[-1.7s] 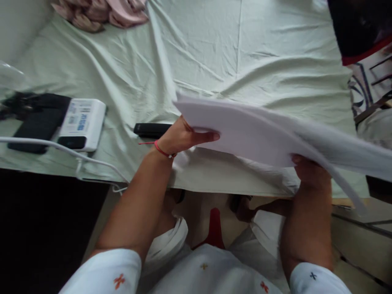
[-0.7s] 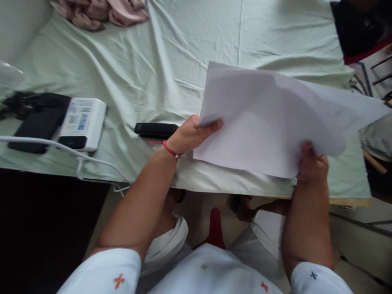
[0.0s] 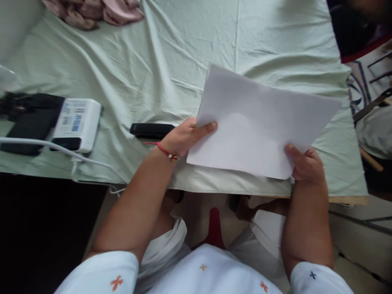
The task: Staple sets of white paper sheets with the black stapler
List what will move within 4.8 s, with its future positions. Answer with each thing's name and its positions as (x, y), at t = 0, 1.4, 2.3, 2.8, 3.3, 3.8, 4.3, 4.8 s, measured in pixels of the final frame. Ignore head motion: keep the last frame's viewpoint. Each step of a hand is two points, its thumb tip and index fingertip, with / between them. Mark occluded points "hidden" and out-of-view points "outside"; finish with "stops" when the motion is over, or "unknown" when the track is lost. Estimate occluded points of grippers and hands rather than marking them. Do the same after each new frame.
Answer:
stack of white paper sheets: (256, 124) (262, 120) (249, 124) (253, 121) (248, 118) (247, 112) (245, 115) (244, 116)
black stapler: (154, 131) (154, 131) (154, 131) (154, 131) (158, 132) (162, 135) stops
right hand: (285, 144)/(288, 142) (283, 143)/(289, 142) (276, 142)/(281, 144) (276, 139)/(282, 143) (271, 138)/(279, 141) (268, 137)/(277, 138) stops

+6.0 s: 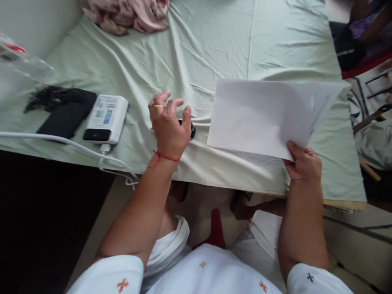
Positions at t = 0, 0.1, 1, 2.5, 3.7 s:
stack of white paper sheets: (265, 117) (270, 114) (276, 121) (282, 119) (296, 96)
left hand: (190, 107)/(187, 102) (203, 106)/(200, 103) (246, 129)/(236, 133) (232, 127)/(229, 136) (235, 124)/(228, 113)
right hand: (285, 143)/(293, 140) (289, 142)/(297, 140) (297, 146)/(303, 145) (307, 143)/(311, 145) (313, 145)/(323, 140)

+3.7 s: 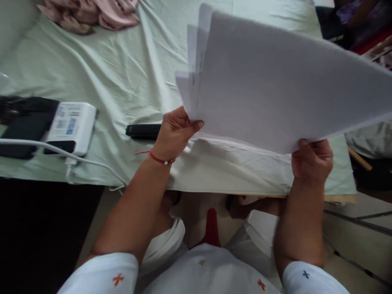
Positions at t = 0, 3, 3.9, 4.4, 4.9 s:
stack of white paper sheets: (273, 90) (261, 119) (256, 121) stops
left hand: (208, 125)/(202, 113) (217, 131)/(209, 129) (217, 136)/(214, 129) (217, 140)/(214, 129) (216, 132)/(211, 141)
right hand: (298, 141)/(308, 135) (280, 143)/(287, 138) (277, 146)/(282, 144) (280, 146)/(284, 145) (277, 146)/(286, 147)

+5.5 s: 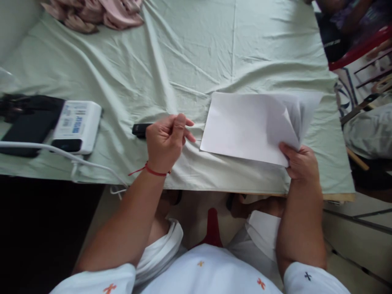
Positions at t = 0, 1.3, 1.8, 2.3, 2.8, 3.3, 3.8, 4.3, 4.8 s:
stack of white paper sheets: (254, 127) (240, 122) (241, 122) (241, 119) (261, 118) (260, 121) (264, 119) (268, 118) (265, 115)
black stapler: (156, 131) (164, 136) (165, 138) (157, 131) stops
left hand: (190, 110)/(193, 126) (173, 125)/(175, 120) (178, 127)/(176, 113) (167, 118)/(161, 108) (207, 132)/(204, 123) (220, 133)/(210, 131) (228, 136)/(215, 138) (232, 129)/(209, 141) (226, 124)/(210, 138)
right hand: (276, 142)/(282, 146) (259, 138)/(266, 140) (259, 137)/(265, 139) (259, 136)/(267, 138) (283, 141)/(291, 140) (285, 142)/(292, 142) (289, 138)/(292, 138) (293, 139)/(297, 137) (291, 137)/(296, 136)

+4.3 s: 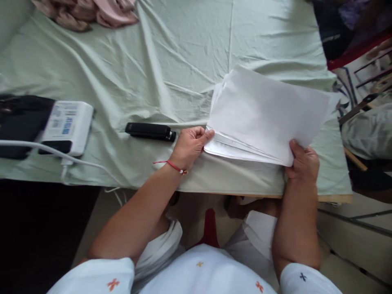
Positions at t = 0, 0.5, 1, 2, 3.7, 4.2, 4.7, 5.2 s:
stack of white paper sheets: (263, 118) (261, 116) (254, 121) (262, 110) (268, 104) (270, 116) (266, 116) (265, 112)
left hand: (226, 130)/(204, 142) (220, 125)/(204, 139) (217, 123)/(203, 133) (215, 131)/(202, 122) (215, 119)/(202, 120) (222, 135)/(211, 124) (222, 137)/(211, 133) (219, 127)/(214, 129)

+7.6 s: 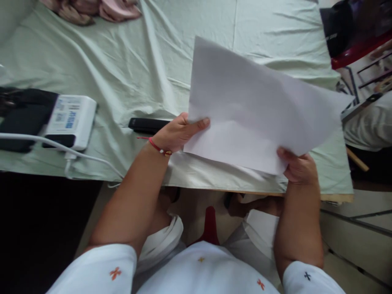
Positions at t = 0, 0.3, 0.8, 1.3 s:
stack of white paper sheets: (254, 110) (248, 119) (246, 122) (261, 114)
left hand: (214, 120)/(212, 121) (216, 123)/(210, 128) (216, 123)/(211, 131) (204, 141)/(204, 149)
right hand: (277, 149)/(282, 143) (275, 143)/(278, 148) (279, 138)/(279, 141) unknown

